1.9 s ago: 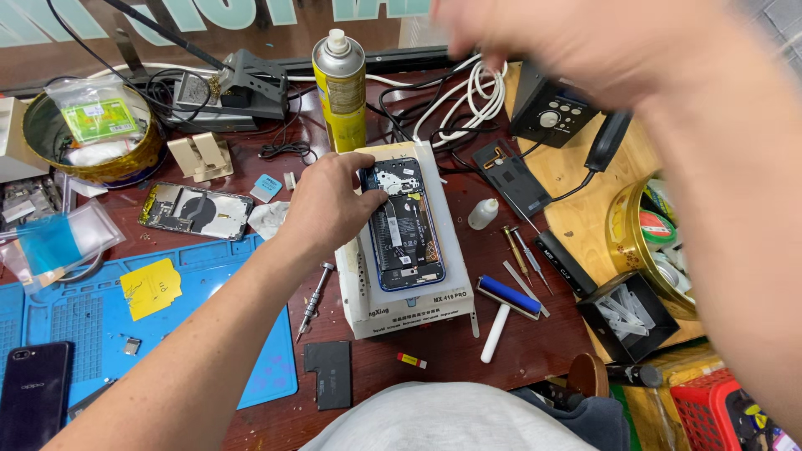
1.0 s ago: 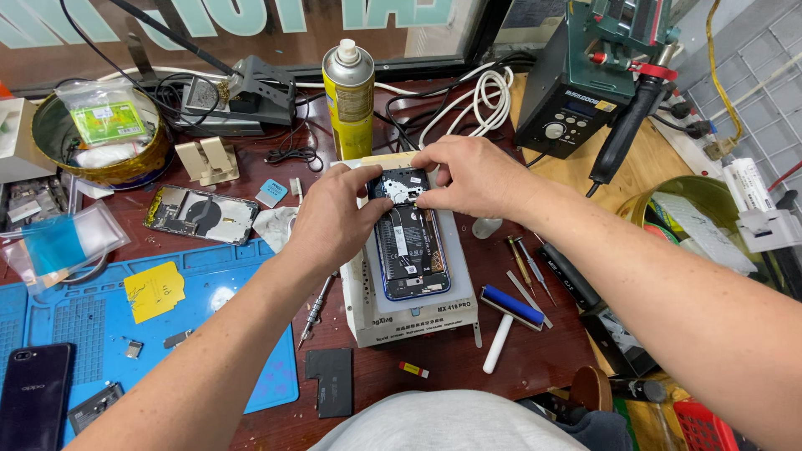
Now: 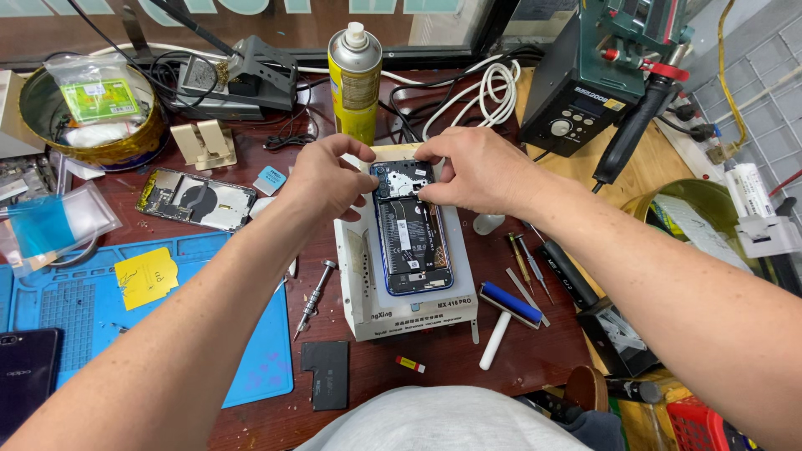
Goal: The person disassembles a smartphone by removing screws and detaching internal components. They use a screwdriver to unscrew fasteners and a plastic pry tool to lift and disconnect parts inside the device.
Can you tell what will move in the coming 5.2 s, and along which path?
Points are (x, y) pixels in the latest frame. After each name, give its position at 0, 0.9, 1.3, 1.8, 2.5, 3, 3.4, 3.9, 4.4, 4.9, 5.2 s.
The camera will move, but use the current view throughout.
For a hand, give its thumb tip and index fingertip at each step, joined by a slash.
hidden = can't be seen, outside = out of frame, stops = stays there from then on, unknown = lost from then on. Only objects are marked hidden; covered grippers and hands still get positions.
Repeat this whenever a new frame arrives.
left hand: (378, 183)/(371, 164) (374, 198)/(376, 164) (375, 196)/(376, 168) (375, 189)/(375, 167) (385, 177)/(370, 167) (396, 195)/(389, 174) (396, 197)/(388, 178) (391, 198)/(385, 170) stops
right hand: (427, 194)/(422, 161) (429, 191)/(422, 155) (427, 192)/(422, 156) (427, 192)/(422, 157) (425, 195)/(423, 161) (423, 197)/(420, 161) (435, 169)/(433, 169) (430, 184)/(432, 178) (430, 185)/(433, 178) (427, 189)/(432, 178) (436, 182)/(432, 174)

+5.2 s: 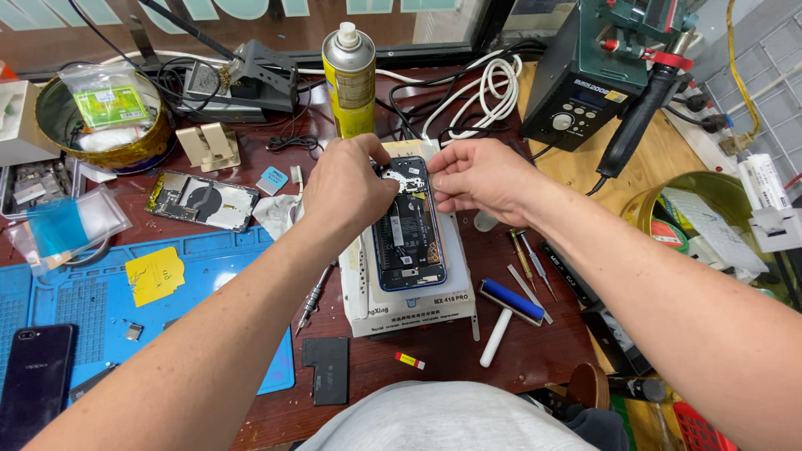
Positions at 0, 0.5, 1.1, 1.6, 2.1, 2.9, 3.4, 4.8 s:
slim silver precision screwdriver: (535, 261) (535, 261) (535, 261) (535, 261) (535, 261) (535, 261) (535, 261) (419, 128)
left hand: (389, 191)/(380, 163) (389, 185)/(379, 160) (389, 186)/(377, 161) (390, 186)/(378, 160) (393, 185)/(381, 161) (389, 155)/(382, 162) (386, 159)/(386, 164) (390, 187)/(385, 162)
right hand: (434, 180)/(430, 172) (525, 215)/(523, 212) (514, 253)/(521, 253) (528, 246)/(527, 242) (517, 269)/(514, 266) (532, 220)/(535, 224) (534, 222)/(537, 224) (410, 136)/(465, 65)

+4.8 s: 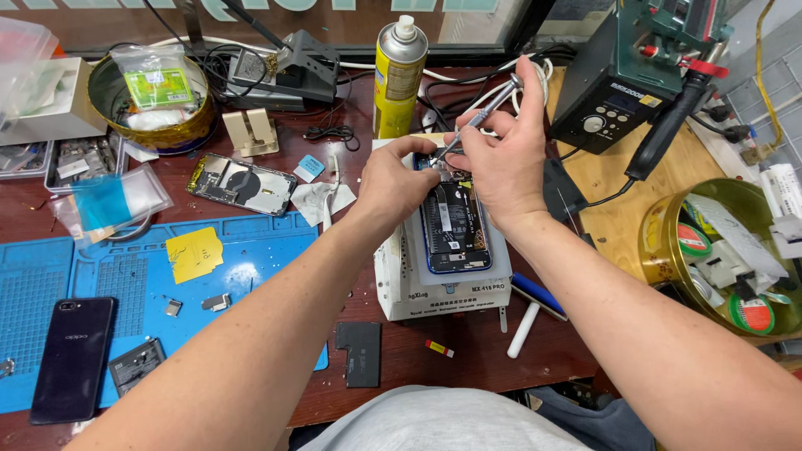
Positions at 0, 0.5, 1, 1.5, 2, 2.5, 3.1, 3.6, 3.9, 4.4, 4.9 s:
slim silver precision screwdriver: (480, 118) (481, 118) (433, 117) (427, 120) (423, 121) (426, 119) (466, 126) (575, 247) (559, 247) (558, 254) (558, 254)
left hand: (434, 177)/(429, 153) (435, 177)/(428, 153) (434, 176)/(425, 154) (432, 175)/(427, 149) (431, 175)/(425, 151) (429, 177)/(425, 152) (429, 178)/(426, 154) (429, 177)/(426, 152) (431, 173)/(425, 149) (431, 142)/(418, 141) (347, 201)/(344, 211)
right hand: (464, 127)/(522, 62) (468, 127)/(521, 65) (430, 136)/(441, 109) (429, 122)/(441, 102) (436, 126)/(421, 103) (425, 128)/(425, 101) (475, 119)/(471, 103) (582, 254)/(585, 245) (567, 251)/(566, 243) (520, 162)/(519, 157) (534, 222)/(533, 218)

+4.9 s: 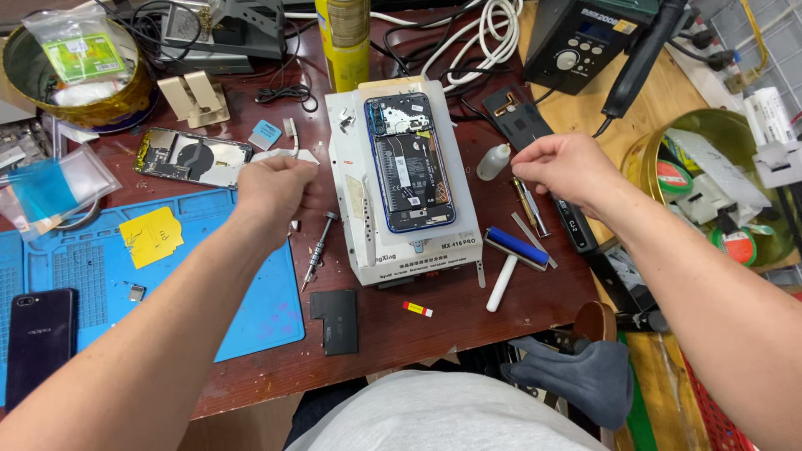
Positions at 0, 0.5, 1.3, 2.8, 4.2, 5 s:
left hand: (314, 164)/(313, 175) (348, 168)/(355, 176) (362, 176)/(364, 175) (353, 186)/(343, 186) (375, 234)/(353, 203) (369, 230)/(364, 224)
right hand: (516, 171)/(515, 168) (477, 211)/(467, 217) (476, 215)/(477, 216) (463, 218)/(462, 220) (483, 250)/(473, 224) (492, 243)/(471, 218)

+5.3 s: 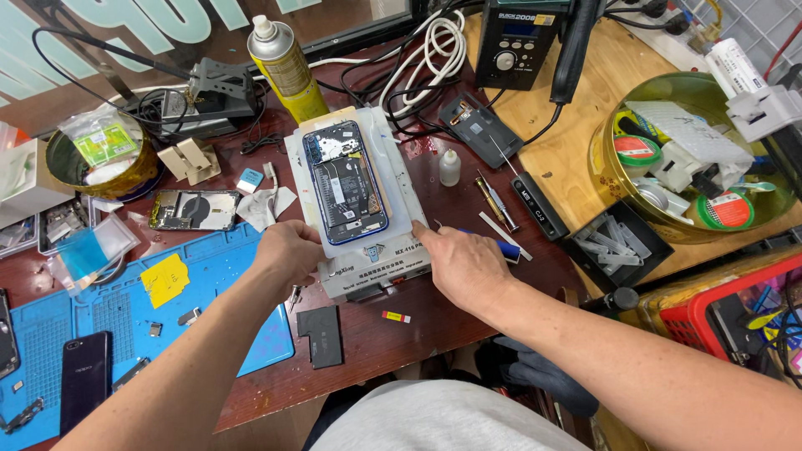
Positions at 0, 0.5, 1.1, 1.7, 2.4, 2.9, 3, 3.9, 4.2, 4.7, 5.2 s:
flat black heating fixture: (480, 130) (480, 130) (480, 130) (476, 127) (467, 120) (449, 131) stops
left hand: (327, 253)/(323, 249) (328, 253)/(322, 247) (302, 258)/(299, 260) (307, 249)/(305, 254) (304, 254)/(304, 257) (233, 277)/(231, 282) (222, 281)/(220, 285) (278, 249)/(287, 244) (301, 256)/(296, 247) (308, 254)/(303, 244) (267, 179)/(273, 181)
right hand: (439, 247)/(418, 221) (435, 249)/(415, 223) (427, 253)/(418, 241) (482, 165)/(500, 111) (483, 156)/(500, 99) (469, 148)/(476, 137) (445, 164)/(446, 161) (392, 199)/(378, 196) (410, 203)/(403, 191) (385, 239)/(383, 222) (477, 124)/(466, 118)

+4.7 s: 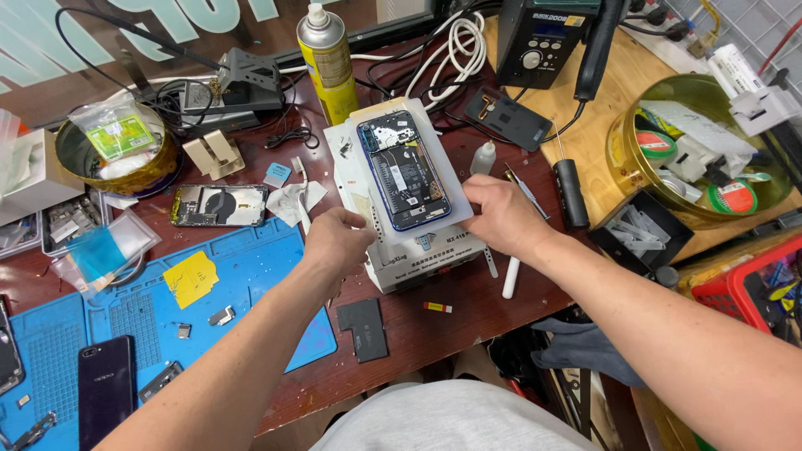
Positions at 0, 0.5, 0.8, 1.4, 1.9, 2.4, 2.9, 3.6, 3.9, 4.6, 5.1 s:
dark gray precision screwdriver: hidden (529, 90) (464, 99) (431, 63) (399, 74) (394, 74) (380, 94) (377, 86) stops
left hand: (373, 236)/(363, 227) (359, 154)/(358, 158) (412, 109)/(416, 115) (373, 158)/(355, 148) (390, 164)/(378, 120) (391, 164)/(375, 118) (377, 151)/(367, 132) (379, 142)/(366, 138) stops
right hand: (453, 218)/(451, 201) (564, 100)/(550, 96) (515, 71)/(494, 76) (418, 83)/(456, 9) (388, 100)/(411, 19) (383, 101)/(398, 20) (364, 113)/(373, 86) (368, 104)/(358, 82) (368, 103)/(361, 81) (367, 105)/(363, 73) (362, 103)/(357, 76)

